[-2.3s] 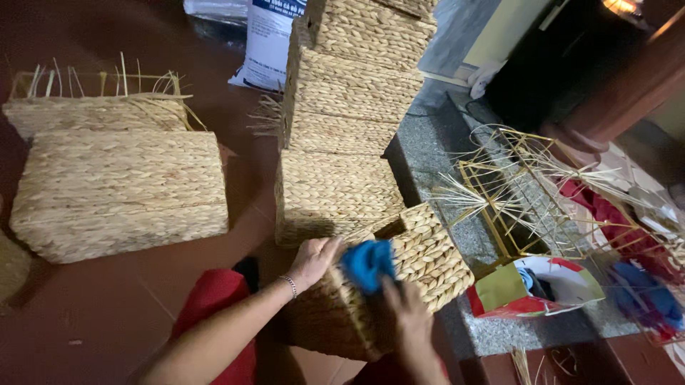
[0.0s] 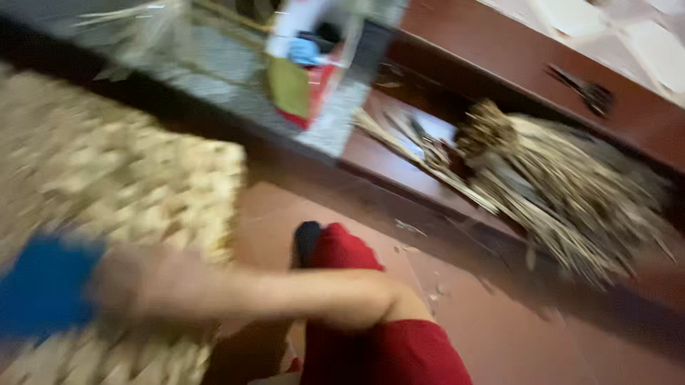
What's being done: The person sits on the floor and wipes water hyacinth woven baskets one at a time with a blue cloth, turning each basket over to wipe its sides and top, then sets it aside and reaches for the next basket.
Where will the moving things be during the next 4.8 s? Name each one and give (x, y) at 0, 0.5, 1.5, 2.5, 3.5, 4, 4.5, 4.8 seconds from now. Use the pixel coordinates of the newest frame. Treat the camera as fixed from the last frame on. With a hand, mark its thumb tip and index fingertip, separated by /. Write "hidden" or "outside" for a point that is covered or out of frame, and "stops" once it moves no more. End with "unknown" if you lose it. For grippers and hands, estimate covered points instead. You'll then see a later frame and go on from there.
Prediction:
woven water hyacinth basket: (144, 235) (184, 199) (169, 199) (162, 234) (164, 225) (159, 205) (179, 229) (170, 207)
blue wiping cloth: (48, 287) (97, 270) (81, 272) (145, 102) (169, 69) (80, 253) (114, 173) (84, 265)
left hand: (7, 317)/(28, 306) (59, 262)/(97, 266) (48, 253)/(95, 266) (50, 255)/(85, 260) (47, 252)/(84, 252) (39, 259)/(76, 267) (63, 262)/(91, 279) (53, 271)/(80, 263)
right hand: (139, 291)/(101, 285) (192, 274)/(127, 265) (163, 247)/(114, 252) (204, 117)/(169, 106) (206, 103)/(183, 82) (162, 221)/(118, 226) (188, 190)/(146, 183) (176, 234)/(121, 237)

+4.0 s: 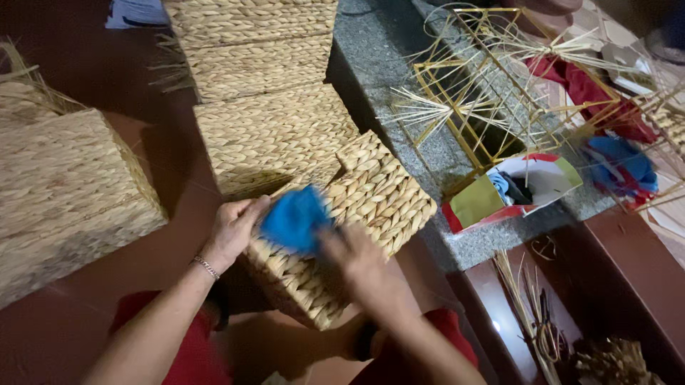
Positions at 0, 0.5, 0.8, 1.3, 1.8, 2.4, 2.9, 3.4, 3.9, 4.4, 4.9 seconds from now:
woven water hyacinth basket: (340, 225) (333, 247) (342, 230) (327, 242) (323, 241) (335, 227) (335, 233) (334, 241) (345, 227) (328, 240) (298, 258)
blue wiping cloth: (294, 220) (345, 191) (286, 227) (341, 192) (382, 165) (300, 207) (324, 191) (403, 149) (275, 239) (425, 163) (410, 201)
left hand: (266, 201)/(268, 218) (268, 211)/(264, 231) (262, 213)/(270, 218) (263, 208)/(265, 207) (267, 205)/(265, 218) (264, 198)/(263, 210) (277, 192)/(271, 209) (280, 194)/(280, 210) (257, 187)/(271, 210) (266, 202)/(267, 214) (212, 224)/(211, 234)
right hand: (345, 240)/(326, 224) (370, 234)/(355, 210) (340, 253)/(316, 229) (369, 234)/(349, 210) (392, 199)/(390, 179) (345, 228)/(328, 212) (365, 237)/(339, 210) (409, 176)/(411, 158) (322, 272)/(295, 245) (424, 184)/(433, 173) (418, 208)/(415, 202)

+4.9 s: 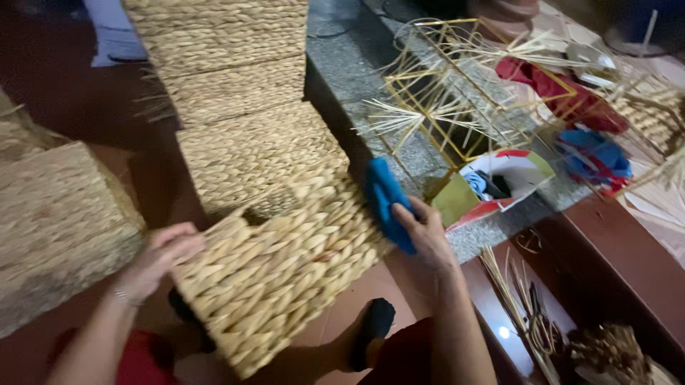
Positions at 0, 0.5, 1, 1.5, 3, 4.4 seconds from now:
woven water hyacinth basket: (284, 267) (220, 281) (229, 289) (316, 279) (310, 281) (322, 290)
blue wiping cloth: (389, 203) (310, 235) (334, 228) (384, 213) (385, 212) (301, 253)
left hand: (199, 241)/(198, 251) (218, 167)/(230, 172) (266, 184)/(247, 205) (255, 251)/(253, 265) (230, 263)/(229, 279) (241, 282)/(235, 295)
right hand: (396, 209)/(394, 204) (321, 247)/(314, 240) (350, 235)/(343, 232) (384, 220)/(387, 213) (387, 233)/(386, 218) (331, 274)/(321, 256)

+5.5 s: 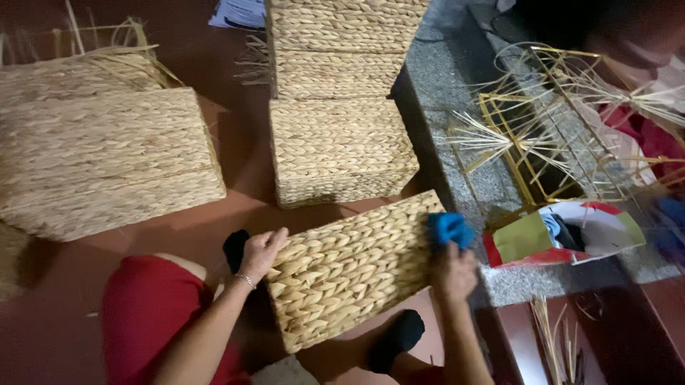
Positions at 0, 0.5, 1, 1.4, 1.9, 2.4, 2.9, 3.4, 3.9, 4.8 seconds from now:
woven water hyacinth basket: (353, 269) (360, 262) (360, 264) (356, 269) (359, 266) (355, 271) (364, 259) (359, 271) (359, 263) (341, 263)
blue wiping cloth: (451, 231) (348, 258) (330, 268) (384, 244) (308, 266) (449, 227) (271, 297) (453, 229) (309, 287) (457, 264)
left hand: (287, 228)/(284, 239) (272, 222)/(272, 233) (270, 222)/(272, 232) (269, 225)/(273, 235) (267, 224)/(273, 235) (271, 230)/(275, 242) (269, 225)/(277, 235) (265, 232)/(267, 231) (248, 252)/(254, 246) (260, 272)/(278, 272)
right hand: (443, 254)/(448, 242) (388, 275)/(371, 258) (356, 307)/(347, 290) (413, 272)/(400, 254) (325, 298)/(325, 286) (450, 248)/(453, 238) (299, 336)/(292, 313) (444, 250)/(454, 237) (344, 310)/(329, 291) (458, 260)/(456, 254)

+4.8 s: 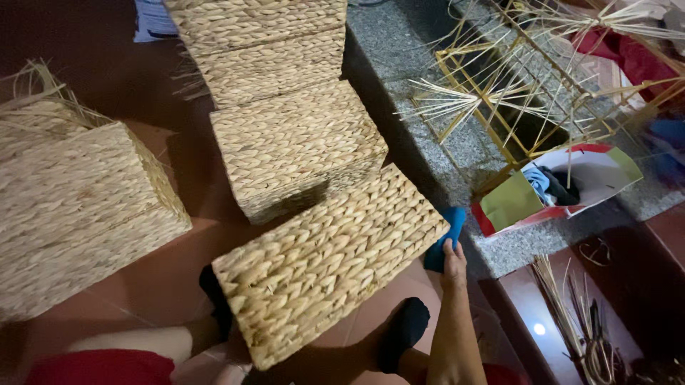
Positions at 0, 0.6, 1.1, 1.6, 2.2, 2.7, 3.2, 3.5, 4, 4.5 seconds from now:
woven water hyacinth basket: (326, 262) (350, 273) (352, 267) (353, 271) (355, 274) (358, 264) (355, 259) (356, 259) (354, 267) (353, 268)
blue wiping cloth: (447, 235) (452, 245) (272, 291) (418, 238) (411, 213) (252, 265) (429, 247) (305, 308) (428, 269) (389, 267)
left hand: (243, 293)/(265, 286) (256, 282)/(273, 285) (267, 284)/(266, 278) (269, 287)/(264, 283) (270, 291)/(269, 289) (268, 286)/(266, 277) (273, 278)/(276, 275) (273, 280)/(276, 278) stops
right hand: (447, 230)/(445, 224) (450, 240)/(452, 237) (291, 312)/(285, 296) (409, 257)/(416, 241) (419, 230)/(418, 217) (276, 283)/(266, 268) (423, 264)/(428, 251) (329, 336)/(317, 311) (424, 297)/(426, 278) (402, 298)/(399, 279)

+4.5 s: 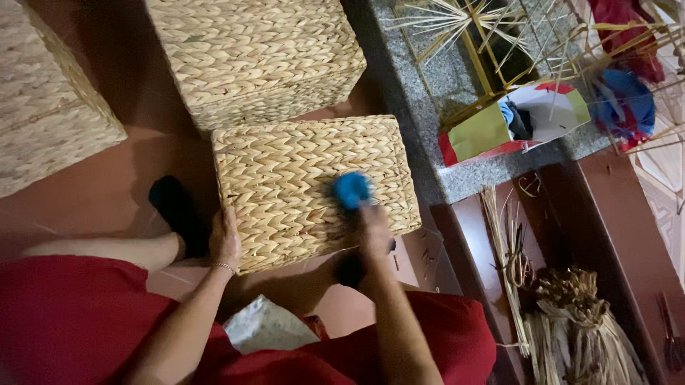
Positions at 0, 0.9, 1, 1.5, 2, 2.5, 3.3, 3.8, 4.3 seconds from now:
woven water hyacinth basket: (316, 190) (316, 188) (317, 188) (317, 188) (318, 191) (320, 194) (320, 167) (286, 87) outside
blue wiping cloth: (351, 190) (410, 197) (413, 198) (273, 215) (347, 162) (353, 135) (426, 154) outside outside
left hand: (226, 202)/(227, 200) (235, 203)/(229, 192) (234, 202)/(227, 190) (223, 205)/(222, 199) (225, 207)/(227, 206) (230, 211)/(226, 206) (249, 194)/(242, 193) (149, 168)/(150, 147) outside
right hand: (362, 219)/(360, 202) (398, 211)/(408, 200) (398, 212)/(410, 201) (303, 239)/(294, 221) (344, 181)/(346, 164) (360, 159)/(359, 145) (428, 122)/(430, 119) outside outside

